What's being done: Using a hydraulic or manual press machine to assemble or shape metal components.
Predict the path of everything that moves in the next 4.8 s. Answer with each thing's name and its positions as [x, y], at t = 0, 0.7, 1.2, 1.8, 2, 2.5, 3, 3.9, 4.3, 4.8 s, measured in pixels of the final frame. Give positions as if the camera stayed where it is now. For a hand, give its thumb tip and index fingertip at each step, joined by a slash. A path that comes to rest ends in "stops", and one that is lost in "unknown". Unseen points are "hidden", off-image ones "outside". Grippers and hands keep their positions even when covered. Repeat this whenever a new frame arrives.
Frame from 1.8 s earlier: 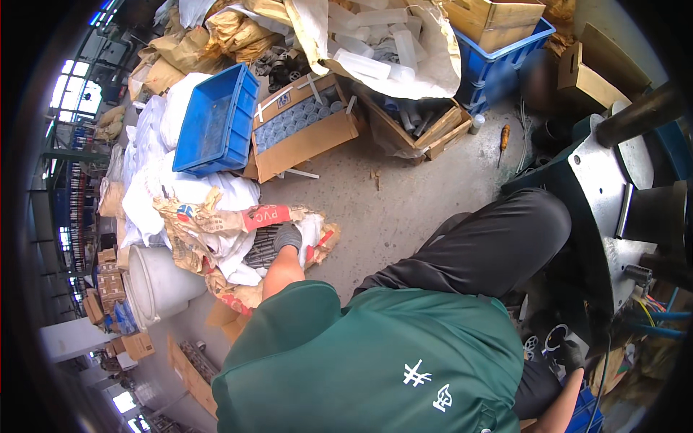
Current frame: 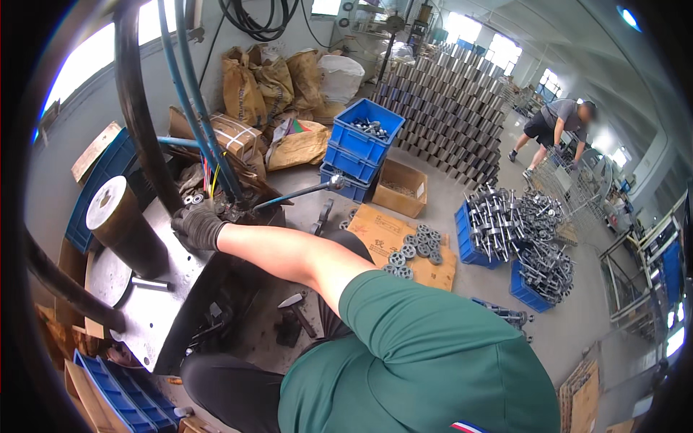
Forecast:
steel shaft with collar: hidden hidden hidden [196, 240] [223, 259] [222, 258] [231, 257] [436, 282] [425, 286] [418, 288]
left hand: [218, 378]/[220, 376] [207, 326]/[211, 330] [199, 313]/[204, 321] [202, 311]/[207, 313] [223, 293]/[226, 291] [225, 294]/[231, 296] [236, 295]/[242, 295] [258, 323]/[259, 324] [258, 334]/[255, 335] [253, 342]/[252, 343]
right hand: [179, 237]/[179, 227] [210, 235]/[209, 227] [212, 232]/[213, 226] [216, 205]/[211, 193] [223, 203]/[223, 199] [223, 207]/[223, 195] [228, 251]/[236, 261] [442, 270]/[439, 275] [427, 278]/[427, 279] [409, 292]/[420, 281]

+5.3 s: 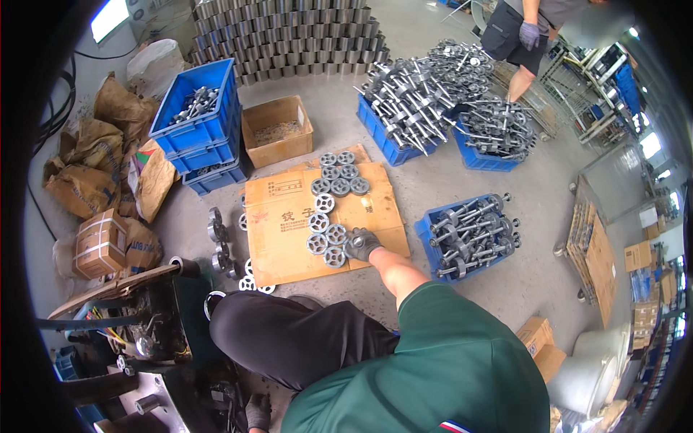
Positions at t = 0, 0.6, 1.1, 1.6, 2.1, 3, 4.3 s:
steel shaft with collar: [334, 242] [307, 246] [320, 249] [329, 289] [324, 280] [352, 289] [350, 286]
right hand: [347, 244]/[348, 237] [325, 256]/[331, 245] [337, 260]/[339, 248] [345, 273]/[336, 266] [342, 267]/[333, 263] [356, 271]/[347, 268] [366, 271]/[361, 268]

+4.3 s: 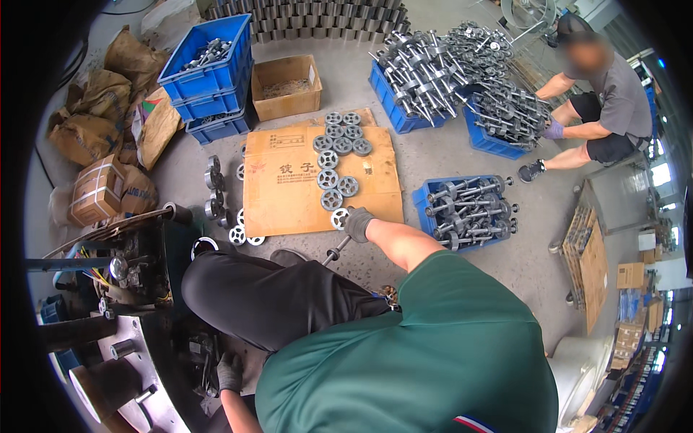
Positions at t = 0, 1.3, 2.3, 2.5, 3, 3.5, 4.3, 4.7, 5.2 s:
steel shaft with collar: [340, 247] [174, 374] [163, 379] [166, 377] [119, 429] hidden hidden hidden hidden
grey metal gear wheel: hidden [208, 359] [190, 355] [197, 352] [137, 408] [85, 388] [82, 384] stops
blue press lever with chrome knob: [119, 268] [119, 268] [126, 283] [125, 283] [123, 278] [124, 277] [144, 279] [151, 278] [150, 278]
left hand: [237, 357]/[237, 357] [188, 358]/[184, 342] [171, 364]/[175, 351] [178, 356]/[182, 354] [127, 408]/[120, 403] unknown
right hand: [358, 234]/[353, 230] [192, 367]/[164, 349] [142, 265]/[123, 259] [143, 267]/[135, 261] [148, 287]/[140, 267] [145, 290]/[145, 272] [196, 283]/[192, 273] [200, 283]/[204, 267] [196, 283]/[200, 267]

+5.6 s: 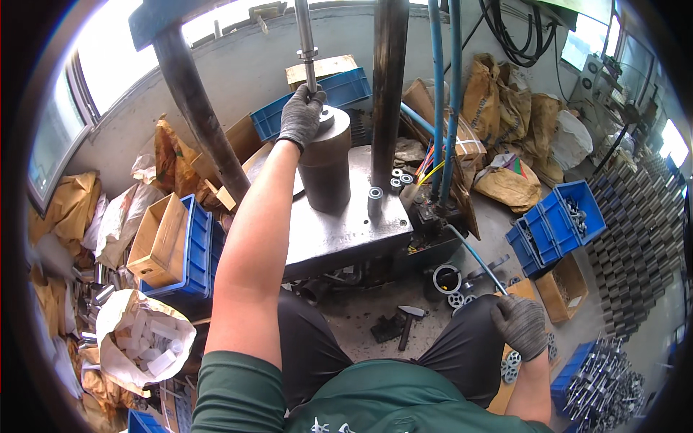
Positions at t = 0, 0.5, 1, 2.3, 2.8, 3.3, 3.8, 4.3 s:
steel shaft with collar: [309, 58] [307, 63] [307, 59] [305, 65] [305, 67] [307, 67] [309, 72] [310, 76]
blue press lever with chrome knob: [480, 261] [481, 254] [485, 207] [490, 237] [487, 233] [479, 255] [481, 251] [481, 259]
left hand: [323, 92]/[320, 90] [323, 96]/[319, 92] [311, 30]/[306, 24] [303, 52]/[305, 51] [308, 83]/[314, 89] [312, 83]/[317, 89] [313, 83]/[317, 90] [306, 77]/[313, 84]
right hand: [494, 310]/[504, 311] [504, 301]/[504, 292] [510, 156]/[507, 142] [513, 242]/[510, 230] [513, 239]/[508, 216] [502, 309]/[495, 297] [506, 300]/[500, 287] [495, 318]/[502, 315]

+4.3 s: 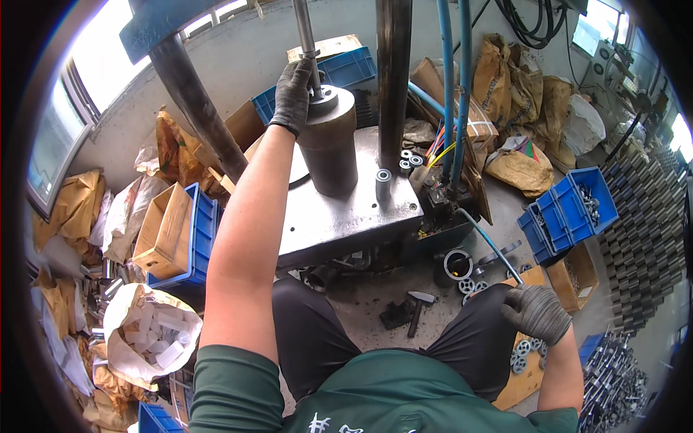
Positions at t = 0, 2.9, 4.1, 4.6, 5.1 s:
steel shaft with collar: [310, 56] hidden [298, 53] [298, 53] [273, 56]
blue press lever with chrome knob: [494, 247] hidden [518, 236] stops
right hand: [506, 310]/[514, 306] [485, 99]/[484, 90] [437, 273]/[440, 242] [399, 258]/[403, 247] [388, 251]/[391, 240]

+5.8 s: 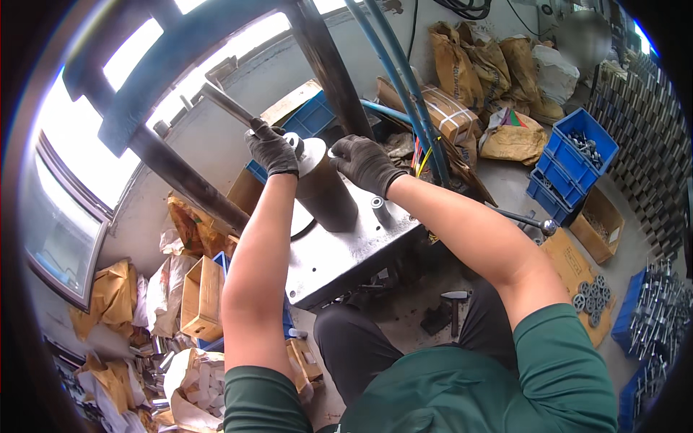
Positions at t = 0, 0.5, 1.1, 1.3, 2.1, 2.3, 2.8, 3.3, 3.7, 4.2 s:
steel shaft with collar: [254, 123] [236, 133] [256, 110] [259, 110] [277, 89] stops
grey metal gear wheel: [291, 145] [277, 136] [291, 128] [293, 127] [301, 120] stops
small metal bearing ring: [331, 154] [313, 152] stops
blue press lever with chrome knob: [514, 216] [514, 216] [492, 208] [477, 180] [487, 202] [488, 201] [494, 228] stops
left hand: [251, 116]/[267, 126] [216, 130]/[241, 125] [240, 102]/[260, 107] [242, 100]/[261, 105] [271, 76]/[282, 92] stops
right hand: [334, 159]/[335, 153] [331, 167]/[327, 157] [517, 222]/[516, 212] [485, 135]/[475, 120] [516, 196]/[512, 182] [517, 198]/[511, 184] [529, 279]/[525, 272] [534, 280]/[528, 272] [532, 278]/[526, 270] [529, 274]/[522, 266]

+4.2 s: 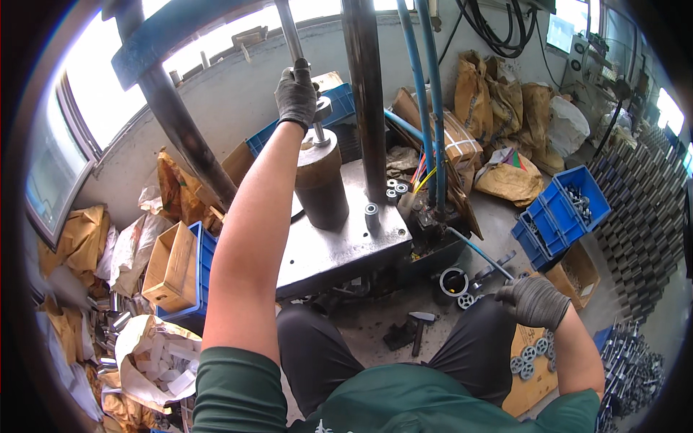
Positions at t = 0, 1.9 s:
steel shaft with collar: [301, 68] [309, 171]
small metal bearing ring: [322, 142] [337, 187]
left hand: [302, 58]/[308, 75] [288, 176]/[284, 170]
right hand: [506, 310]/[501, 301] [461, 137]/[465, 134]

